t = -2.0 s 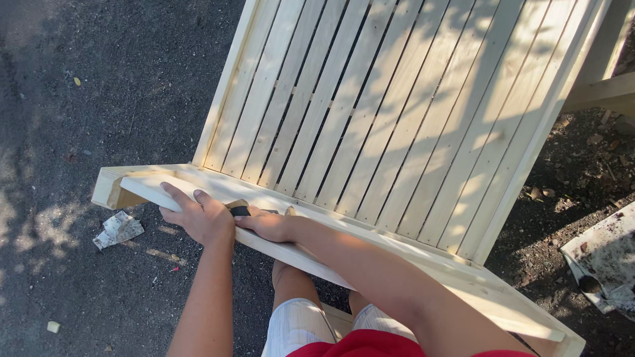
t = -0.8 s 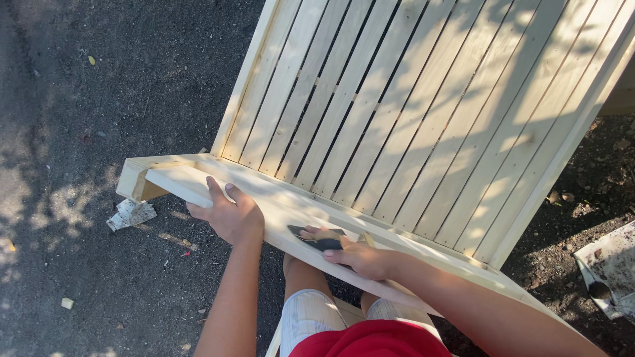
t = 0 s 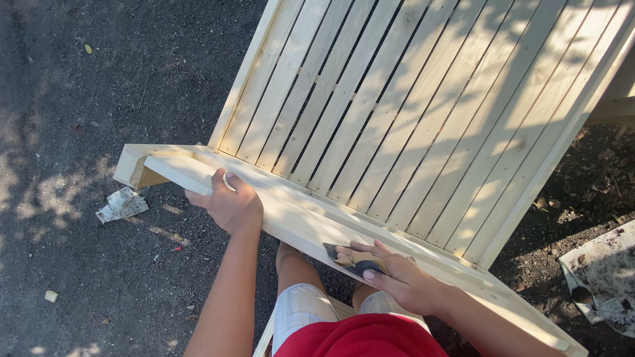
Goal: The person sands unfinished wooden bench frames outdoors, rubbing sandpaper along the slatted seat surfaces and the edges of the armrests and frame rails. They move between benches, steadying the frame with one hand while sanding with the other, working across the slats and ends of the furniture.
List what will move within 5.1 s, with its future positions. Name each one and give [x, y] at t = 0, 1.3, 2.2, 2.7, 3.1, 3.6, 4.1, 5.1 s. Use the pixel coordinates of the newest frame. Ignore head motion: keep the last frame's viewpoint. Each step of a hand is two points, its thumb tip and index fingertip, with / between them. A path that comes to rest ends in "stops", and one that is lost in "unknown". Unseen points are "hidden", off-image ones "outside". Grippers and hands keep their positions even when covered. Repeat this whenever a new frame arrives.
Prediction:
folded black sandpaper: [359, 262] [309, 225] [279, 215] [308, 219] [229, 176] [216, 172] [426, 267] [286, 162]
left hand: [228, 174]/[222, 172] [226, 174]/[220, 175] [220, 176]/[213, 173] [233, 181]/[205, 170] [149, 144]/[126, 123] [163, 137]/[158, 123] [172, 144]/[170, 128] [283, 180]/[293, 156]
right hand: [361, 272]/[338, 250] [312, 232]/[313, 231] [274, 223]/[282, 203] [309, 227]/[295, 215] [225, 185]/[224, 181] [213, 177]/[224, 176] [412, 264]/[415, 267] [486, 252]/[483, 244]

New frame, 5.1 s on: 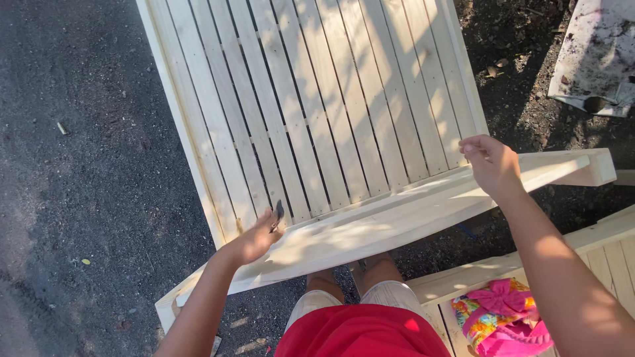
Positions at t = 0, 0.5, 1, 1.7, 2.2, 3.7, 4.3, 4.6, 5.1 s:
folded black sandpaper: [278, 215] [481, 189] [328, 234] [310, 242] [331, 230] [377, 215] [400, 206] [431, 197] [430, 202]
left hand: [286, 229]/[280, 206] [499, 192]/[491, 194] [346, 234]/[334, 230] [317, 242]/[306, 240] [343, 234]/[338, 229] [387, 213]/[392, 212] [414, 204]/[418, 205] [438, 197]/[435, 202] [438, 198]/[434, 200]
right hand: [469, 148]/[463, 144] [505, 157]/[500, 155] [503, 154]/[500, 157] [511, 155]/[502, 154] [506, 154]/[499, 154] stops

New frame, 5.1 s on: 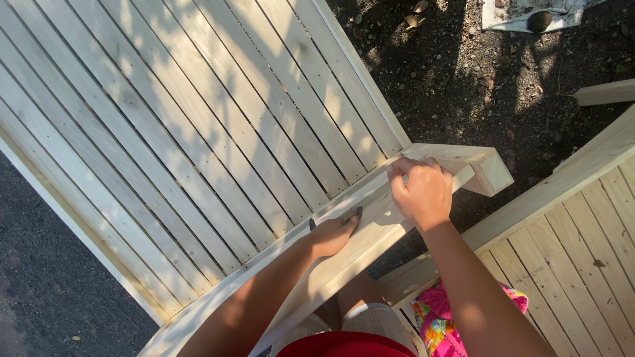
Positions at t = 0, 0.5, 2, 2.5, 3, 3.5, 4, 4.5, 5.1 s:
folded black sandpaper: [351, 218] [345, 217] [320, 231] [340, 224] [372, 192] [382, 198] [272, 289] [410, 184] [408, 177]
left hand: [355, 216]/[359, 211] [348, 216]/[358, 215] [319, 236]/[316, 245] [339, 232]/[334, 222] [405, 193]/[412, 182] [395, 204]/[399, 188] [274, 296]/[277, 277] [419, 195]/[418, 188] [428, 187]/[432, 177]
right hand: [390, 169]/[391, 169] [388, 171]/[388, 172] [386, 173]/[387, 173] [389, 174]/[389, 174] [390, 171]/[393, 150] [398, 167]/[401, 143] [394, 164]/[397, 142] [442, 134]/[441, 120] [439, 140]/[441, 148]

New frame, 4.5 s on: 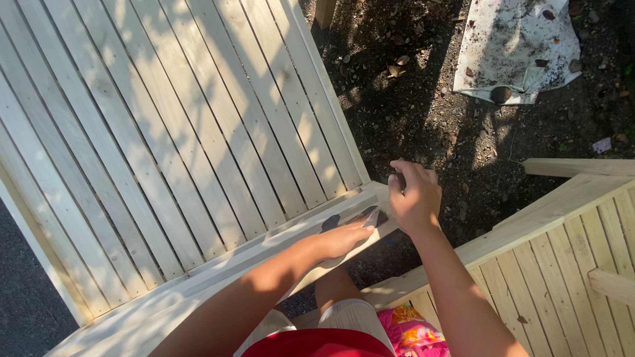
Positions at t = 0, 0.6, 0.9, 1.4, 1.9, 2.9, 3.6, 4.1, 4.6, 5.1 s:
folded black sandpaper: [363, 217] [363, 211] [296, 243] [351, 230] [372, 222] [369, 225] [386, 208] [387, 205] [388, 206] [386, 199]
left hand: [368, 229]/[371, 223] [378, 223]/[385, 214] [306, 245]/[303, 242] [351, 236]/[358, 233] [377, 226]/[378, 227] [371, 228]/[374, 228] [399, 208]/[394, 213] [405, 201]/[404, 208] [403, 211]/[397, 225] [399, 199]/[393, 197]
right hand: [393, 178]/[394, 165] [391, 182]/[393, 190] [393, 180]/[393, 186] [397, 186]/[395, 194] [405, 188]/[407, 198] [409, 187]/[408, 194] [407, 187]/[406, 193] [409, 187]/[408, 192] [409, 192]/[409, 180] [406, 192]/[406, 177]

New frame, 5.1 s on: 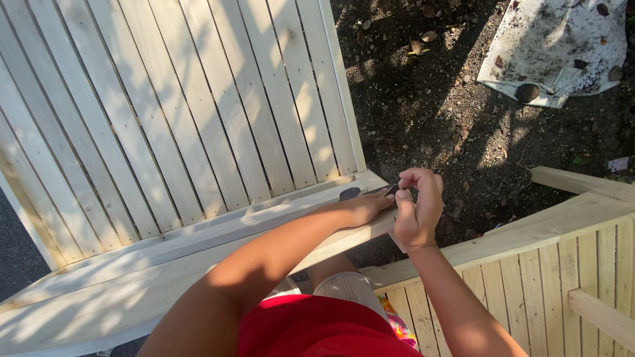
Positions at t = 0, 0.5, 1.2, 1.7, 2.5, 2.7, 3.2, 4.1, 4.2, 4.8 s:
folded black sandpaper: [379, 193] [270, 224] [325, 211] [324, 208] [282, 229] [236, 225] [221, 216] [130, 278] [131, 276] [170, 259]
left hand: [391, 197]/[387, 191] [278, 232]/[275, 235] [328, 216]/[323, 223] [327, 212]/[320, 221] [284, 233]/[277, 237] [238, 228]/[236, 233] [170, 203]/[190, 193] [31, 285]/[27, 270] [11, 299]/[0, 283] [25, 326]/[21, 350]
right hand: [399, 195]/[402, 178] [393, 194]/[396, 179] [389, 194]/[390, 182] [384, 195]/[386, 183] [385, 195]/[385, 182] [388, 190]/[388, 179] [248, 192]/[238, 182] [118, 293]/[138, 283] [113, 295]/[132, 289] [161, 273]/[188, 267]

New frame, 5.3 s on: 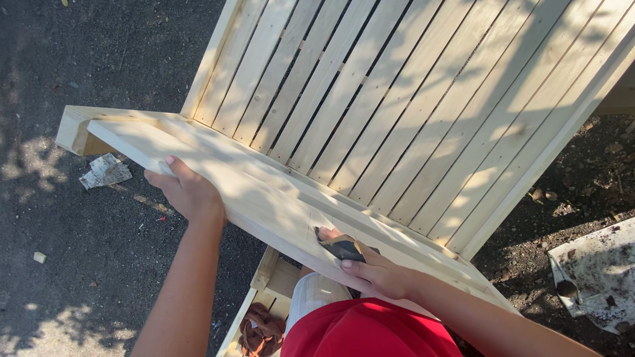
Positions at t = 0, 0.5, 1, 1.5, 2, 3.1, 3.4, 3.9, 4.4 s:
folded black sandpaper: [343, 248] [349, 265] [348, 271] [324, 229] [304, 202] [256, 188] [394, 255] [361, 253] [338, 249]
left hand: [173, 160]/[145, 170] [177, 158]/[148, 167] [180, 157]/[147, 169] [177, 157]/[143, 171] [184, 158]/[143, 172] [201, 162]/[144, 172] [198, 163]/[148, 173] stops
right hand: [343, 264]/[322, 237] [354, 278]/[322, 255] [348, 287]/[320, 252] [329, 243]/[326, 240] [302, 211]/[302, 207] [256, 199]/[254, 192] [390, 263]/[371, 248] [362, 261]/[339, 245] [348, 259]/[322, 244]

